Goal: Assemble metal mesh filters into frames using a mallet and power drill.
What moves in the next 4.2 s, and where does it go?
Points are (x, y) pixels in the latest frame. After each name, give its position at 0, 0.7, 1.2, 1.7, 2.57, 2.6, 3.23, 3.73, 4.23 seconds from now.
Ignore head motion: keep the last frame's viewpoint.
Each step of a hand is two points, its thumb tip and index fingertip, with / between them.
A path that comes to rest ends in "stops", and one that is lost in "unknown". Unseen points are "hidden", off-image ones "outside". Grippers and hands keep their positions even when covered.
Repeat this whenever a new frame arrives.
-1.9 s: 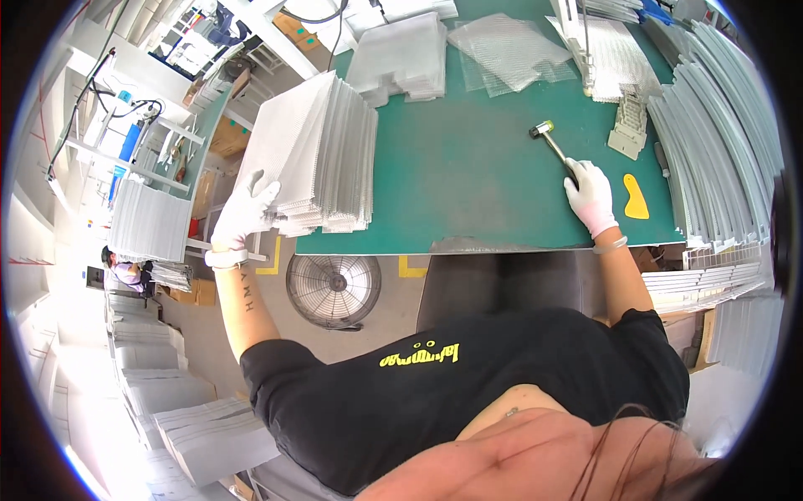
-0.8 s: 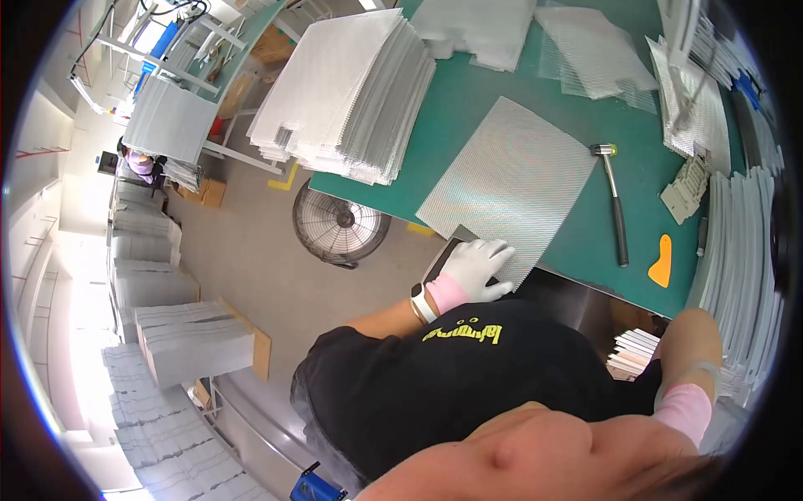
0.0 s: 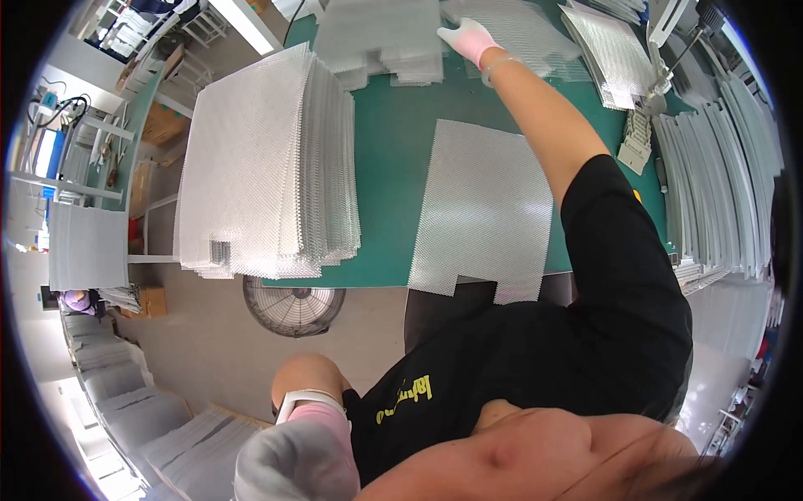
notched fine mesh sheet: (383, 35) (424, 46) (581, 187) (481, 187) stops
notched fine mesh sheet: (521, 31) (521, 31) (521, 31) (521, 31) (521, 31) (521, 31) (521, 31) (519, 32) (523, 116)
left hand: outside (471, 251)/(473, 210) (460, 245)/(437, 207) (445, 240)/(390, 204) (452, 225)/(425, 192) (452, 225)/(426, 192) (449, 220)/(439, 188) (441, 246)/(422, 206) (399, 221)/(426, 184)
right hand: (440, 28)/(456, 23) outside (638, 227)/(647, 205) (559, 243)/(561, 219) (539, 240)/(545, 217) (539, 240)/(545, 217) (552, 76)/(565, 60) (566, 32)/(564, 16) (613, 138)/(611, 111)

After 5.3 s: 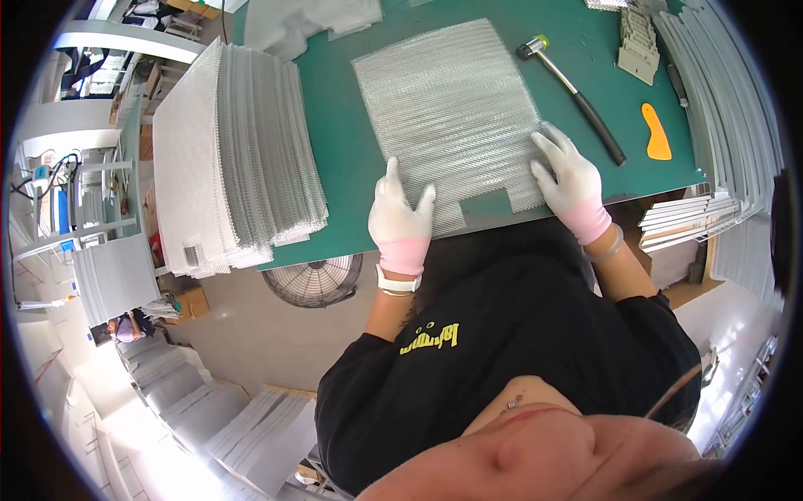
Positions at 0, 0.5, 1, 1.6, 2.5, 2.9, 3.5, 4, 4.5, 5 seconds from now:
notched fine mesh sheet: (310, 19) (310, 19) (310, 19) (290, 0) outside outside (396, 99) (448, 118) (451, 122) (460, 119)
left hand: (431, 188)/(391, 159) (428, 187)/(398, 147) (437, 183)/(409, 146) unknown
right hand: (538, 164)/(537, 135) (544, 156)/(542, 131) outside outside outside unknown

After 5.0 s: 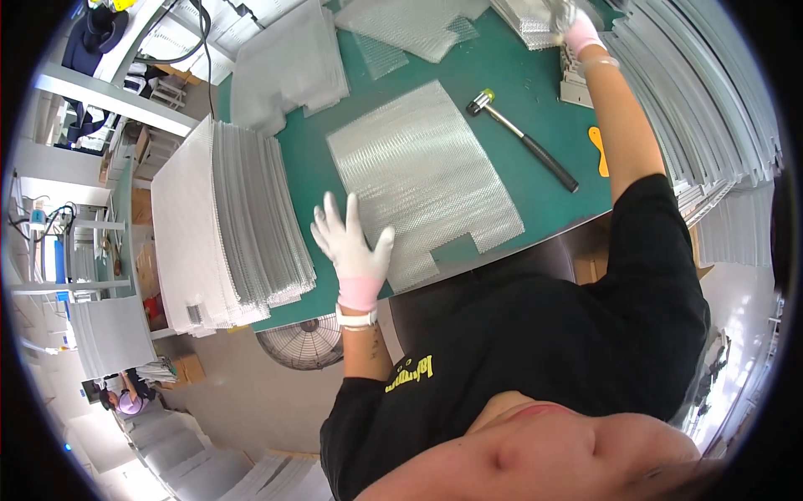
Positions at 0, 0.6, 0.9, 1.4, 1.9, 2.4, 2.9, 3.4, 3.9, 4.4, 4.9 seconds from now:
coarse shiny mesh sheet: (533, 19) (352, 151) (409, 187) (413, 183) (419, 182) (431, 196) (429, 200) stops
gray plastic latch: hidden hidden hidden hidden hidden (577, 84) (468, 318) (465, 310) (472, 288) stops
left hand: (391, 230)/(357, 196) (400, 238)/(383, 209) (399, 256)/(351, 228) (405, 243)/(367, 216) (397, 241)/(358, 210) (460, 331)/(460, 321) (399, 292)/(409, 288) (423, 304)/(425, 293) (440, 279)/(450, 273) (464, 278)/(475, 279) (455, 283)/(471, 270)
right hand: (543, 25)/(558, 17) (524, 201)/(555, 130) (504, 209)/(508, 145) (496, 204)/(495, 167) (510, 171)/(506, 156) (564, 95)/(569, 79) (479, 307)/(470, 285) (484, 306)/(477, 276) (487, 271)/(479, 274) (484, 276)/(483, 273) (497, 255)/(491, 260)

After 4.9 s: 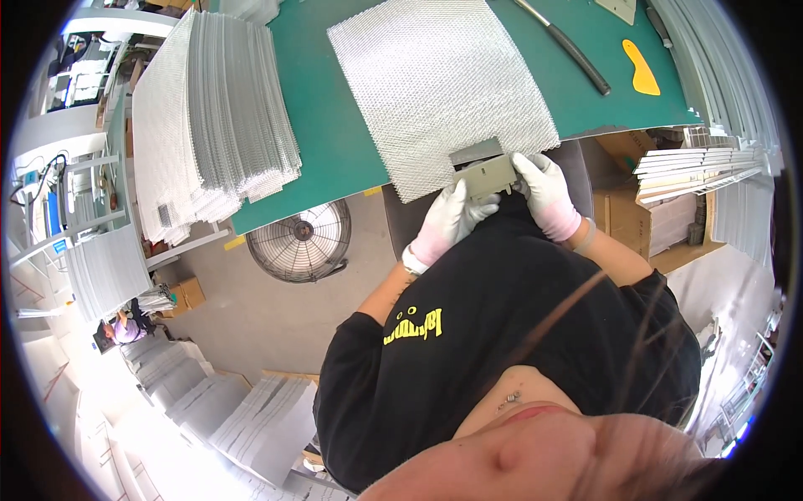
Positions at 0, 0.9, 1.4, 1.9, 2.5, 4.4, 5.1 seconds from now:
coarse shiny mesh sheet: (442, 90) (467, 103) (471, 100) (478, 85) (478, 85) (478, 85) (433, 70)
gray plastic latch: (484, 175) (537, 182) (540, 176) (532, 177) (532, 177) (532, 177) (430, 129)
aluminum frame strip: hidden hidden hidden hidden (677, 185) (606, 186) (558, 134)
left hand: (464, 180)/(484, 168) (531, 158)/(537, 117) (520, 153)/(528, 114) (672, 220)/(693, 126) (412, 500)/outside (395, 180)/(378, 146) (466, 104)/(496, 94)
right hand: (515, 156)/(507, 163) (551, 157)/(536, 157) (525, 154)/(515, 148) (527, 208)/(517, 193) (657, 195)/(655, 198) outside (558, 159)/(554, 114)

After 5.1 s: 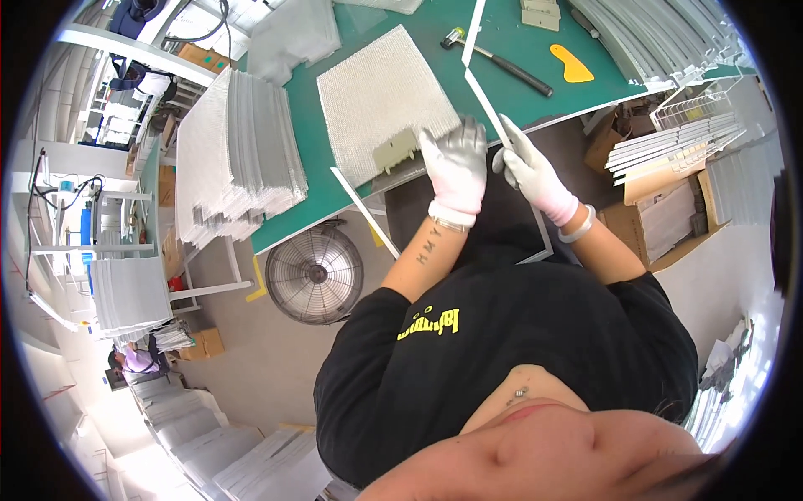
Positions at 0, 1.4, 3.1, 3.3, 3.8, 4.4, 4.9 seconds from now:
coarse shiny mesh sheet: (385, 100) (375, 88) outside outside (279, 39) (327, 69) (292, 76)
gray plastic latch: (397, 149) (404, 122) (332, 51) (371, 93) (356, 106) (381, 130) (350, 126)
aluminum frame strip: (502, 135) (509, 145) (390, 154) (406, 151) (375, 143) (391, 140) (360, 134)
left hand: (424, 128)/(448, 117) (365, 166)/(358, 150) (268, 106)/(263, 104) (315, 130)/(307, 120) (250, 104)/(241, 97) (301, 147)/(303, 148) (261, 171)/(248, 147)
right hand: (505, 154)/(497, 122) (448, 88)/(446, 90) (428, 10)/outside (443, 65)/(433, 45) outside (452, 56)/(445, 39) (442, 5)/outside

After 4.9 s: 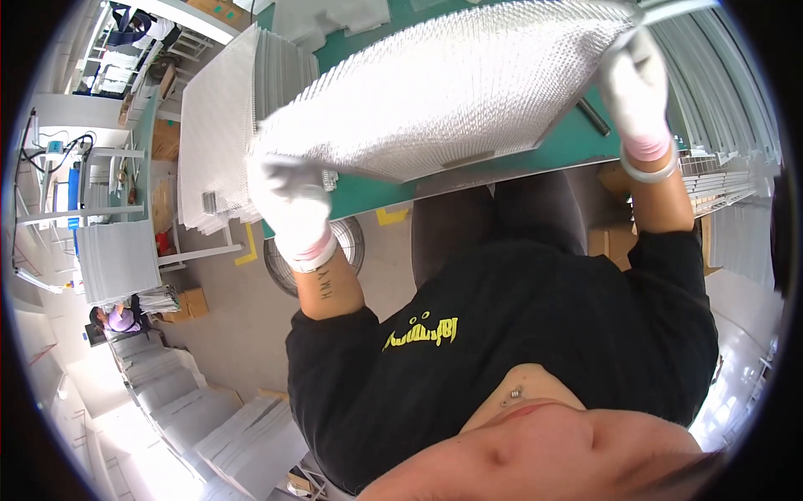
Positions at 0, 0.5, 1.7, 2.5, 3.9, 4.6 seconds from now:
coarse shiny mesh sheet: (452, 98) (510, 238) (443, 89) (492, 204) (508, 264) (504, 267)
gray plastic latch: (468, 159) (473, 139) (470, 148) hidden (475, 155) (477, 157)
aluminum frame strip: (470, 167) (469, 132) (470, 155) (460, 132) (476, 148) (479, 148)
left hand: (321, 171)/(303, 134) (396, 264)/(431, 249) (415, 171)/(392, 148) (323, 286)/(372, 270) (505, 144)/(511, 140) (512, 141)/(512, 142)
right hand: (594, 55)/(574, 31) (627, 262)/(650, 244) outside (641, 207)/(630, 184) (626, 275)/(630, 254) (610, 279)/(624, 262)

